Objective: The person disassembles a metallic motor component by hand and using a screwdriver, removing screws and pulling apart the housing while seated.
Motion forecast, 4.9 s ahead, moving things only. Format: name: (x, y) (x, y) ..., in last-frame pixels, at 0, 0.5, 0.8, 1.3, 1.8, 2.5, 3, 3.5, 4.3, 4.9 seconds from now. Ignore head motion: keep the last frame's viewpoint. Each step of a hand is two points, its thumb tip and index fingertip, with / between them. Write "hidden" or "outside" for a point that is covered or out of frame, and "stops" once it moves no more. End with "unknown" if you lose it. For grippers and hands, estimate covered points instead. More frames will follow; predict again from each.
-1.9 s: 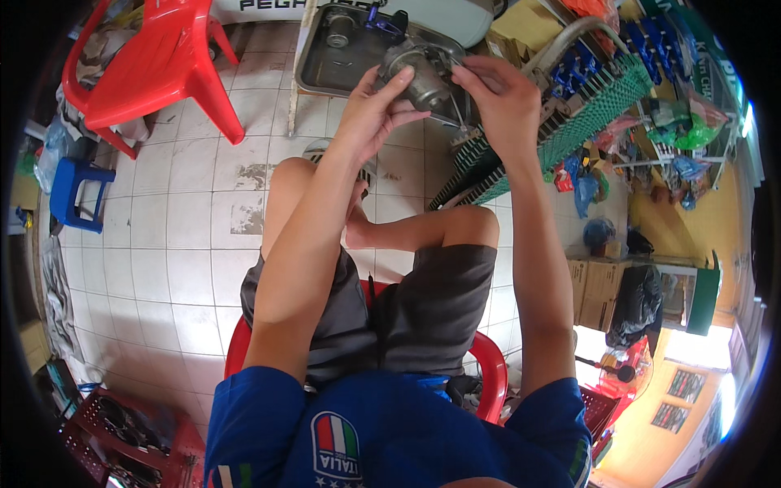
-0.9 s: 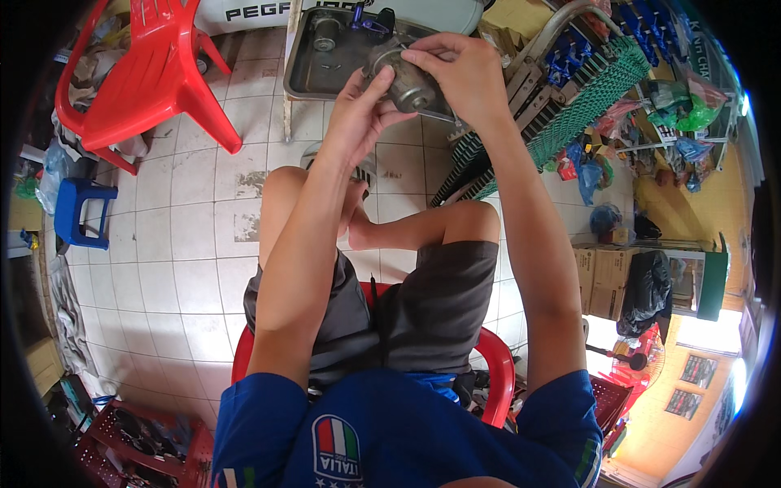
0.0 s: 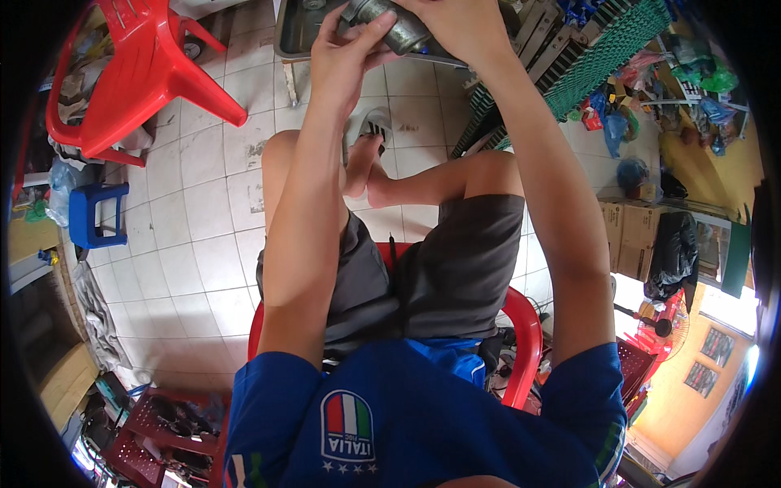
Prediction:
metal motor housing: (390, 22) (378, 24) (376, 25) (377, 30) (375, 34) hidden hidden hidden hidden (278, 22)
left hand: (381, 17)/(364, 2) (360, 6)/outside (364, 7)/outside (361, 5)/outside (362, 5)/outside (378, 2)/outside outside outside unknown

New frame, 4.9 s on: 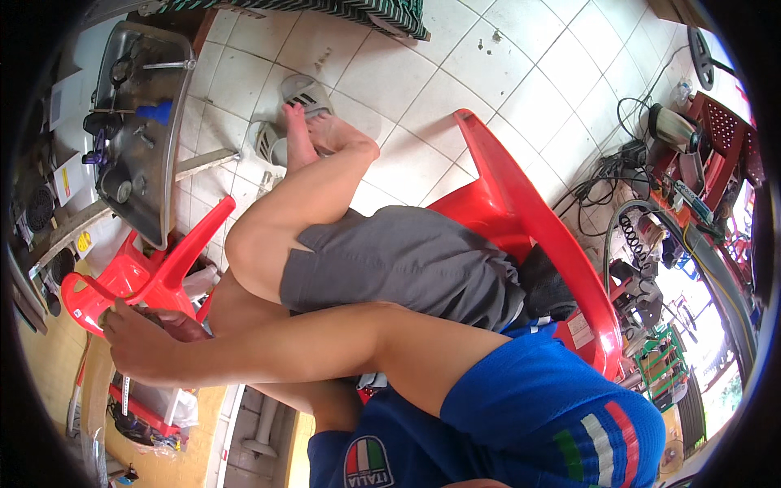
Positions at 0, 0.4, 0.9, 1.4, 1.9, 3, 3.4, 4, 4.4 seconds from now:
metal motor housing: (137, 316) (135, 311) (143, 283) (156, 251) (150, 263) (134, 62) hidden hidden hidden
right hand: (151, 315)/(124, 306) (148, 313)/(124, 302) (131, 303)/(134, 298) (138, 255)/(135, 231) (165, 286)/(145, 224) (167, 91)/(165, 61) unknown

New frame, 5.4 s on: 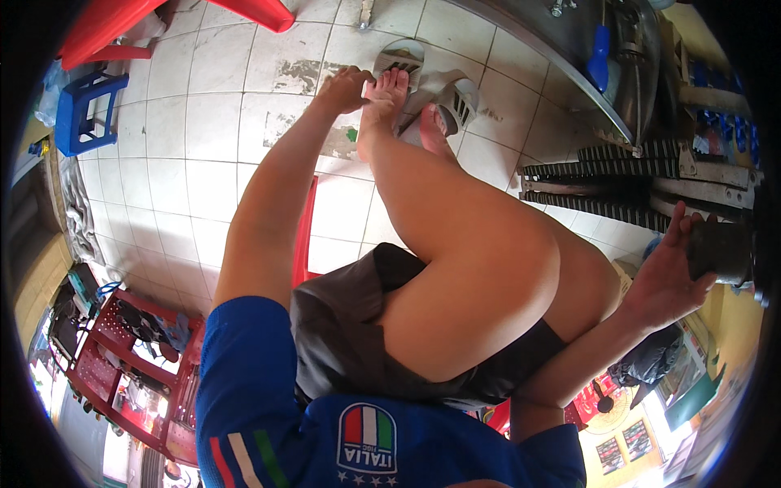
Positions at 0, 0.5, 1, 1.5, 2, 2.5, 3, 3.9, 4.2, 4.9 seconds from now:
left hand: (373, 118)/(369, 79) (372, 116)/(369, 78) (385, 132)/(398, 92) (389, 137)/(402, 94) (378, 137)/(389, 93) (378, 134)/(392, 85) (371, 122)/(361, 85) (374, 121)/(350, 87) (375, 119)/(354, 87) (364, 119)/(345, 84)

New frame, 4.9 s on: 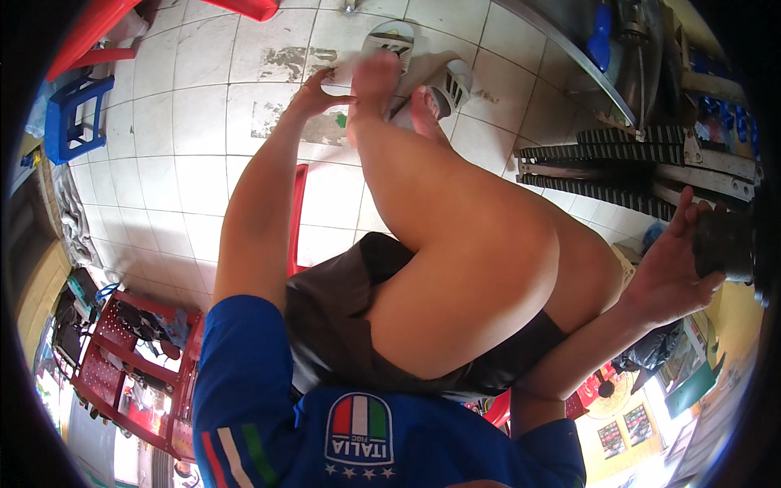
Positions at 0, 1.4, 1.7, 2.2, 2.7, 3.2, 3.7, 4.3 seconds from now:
metal motor housing: (726, 244) (723, 245) (724, 242) (723, 243) (724, 244) (730, 237) (734, 225) (735, 224)
left hand: (353, 104)/(333, 69) (358, 102)/(337, 63) (356, 103)/(333, 65) (360, 107)/(338, 68) (361, 103)/(336, 65) (358, 155)/(340, 82) (337, 136)/(305, 80) (357, 150)/(329, 79)
right hand: (721, 280)/(725, 210) (715, 284)/(718, 209) (717, 282)/(718, 207) (716, 283)/(715, 208) (716, 282)/(716, 207) (719, 270)/(720, 206) (724, 253)/(720, 191) (725, 258)/(718, 193)

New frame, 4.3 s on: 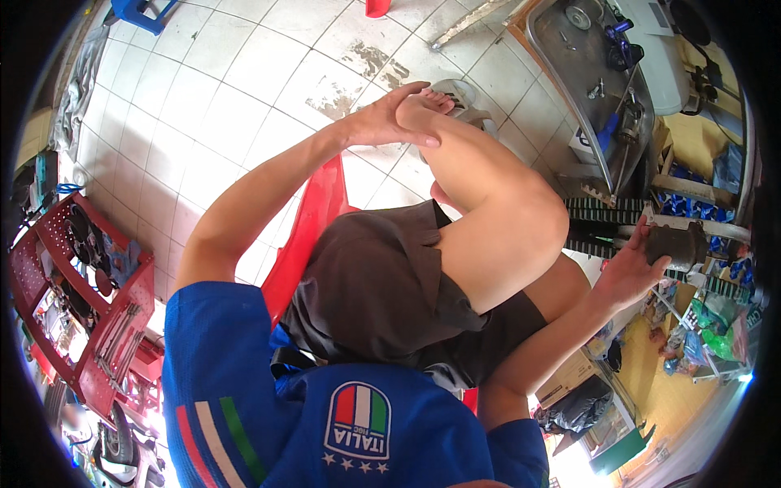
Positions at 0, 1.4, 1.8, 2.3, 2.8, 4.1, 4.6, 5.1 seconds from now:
metal motor housing: (675, 245) (675, 247) (675, 249) (676, 248) (675, 248) (676, 246) (657, 217) (630, 196)
left hand: (432, 142)/(420, 87) (421, 127)/(411, 77) (424, 130)/(411, 77) (419, 128)/(406, 77) (424, 132)/(417, 79) (419, 128)/(409, 84) (363, 56)/(375, 56) (607, 25)/(588, 1)
right hand: (668, 264)/(663, 230) (668, 263)/(667, 230) (668, 265)/(667, 231) (668, 264)/(667, 231) (667, 267)/(668, 233) (663, 263)/(664, 231) (639, 218)/(637, 210) (608, 199)/(611, 189)

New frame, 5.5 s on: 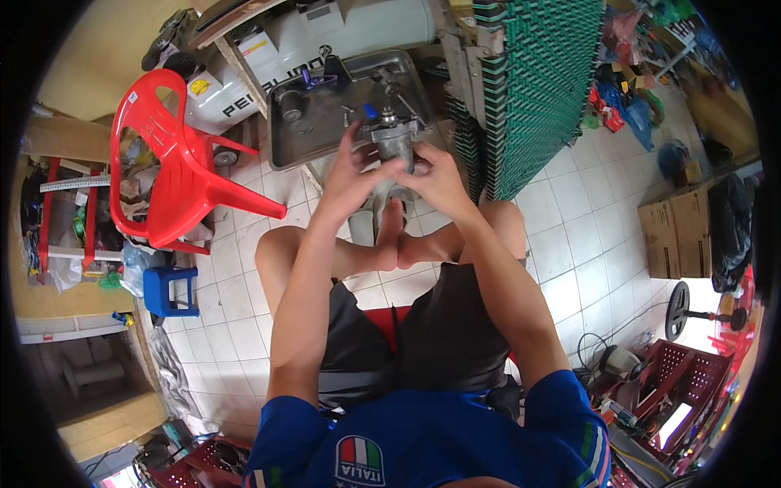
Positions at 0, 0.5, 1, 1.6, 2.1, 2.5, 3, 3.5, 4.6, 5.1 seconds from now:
metal motor housing: (393, 142) (303, 139) (280, 142) (288, 141) (288, 140) (287, 140) (287, 140) (283, 136) (271, 147) (243, 140)
long blue-handled screwdriver: (365, 102) (365, 102) (363, 81) (337, 142) (331, 147) (326, 145) (327, 145) (342, 151) (311, 133) (312, 123)
left hand: (396, 161)/(361, 123) (294, 132)/(296, 127) (271, 135)/(274, 136) (282, 133)/(285, 131) (293, 134)/(285, 129) (286, 133)/(283, 130) (287, 133)/(284, 130) (294, 132)/(276, 130) (272, 137)/(263, 138) (252, 132)/(228, 138)
right hand: (390, 174)/(398, 157) (395, 120)/(407, 104) (371, 100)/(383, 89) (417, 175)/(409, 147) (407, 171)/(391, 147) (399, 166)/(382, 143) (403, 165)/(386, 142) (408, 166)/(397, 170) (378, 138)/(368, 124) (371, 129)/(378, 125)

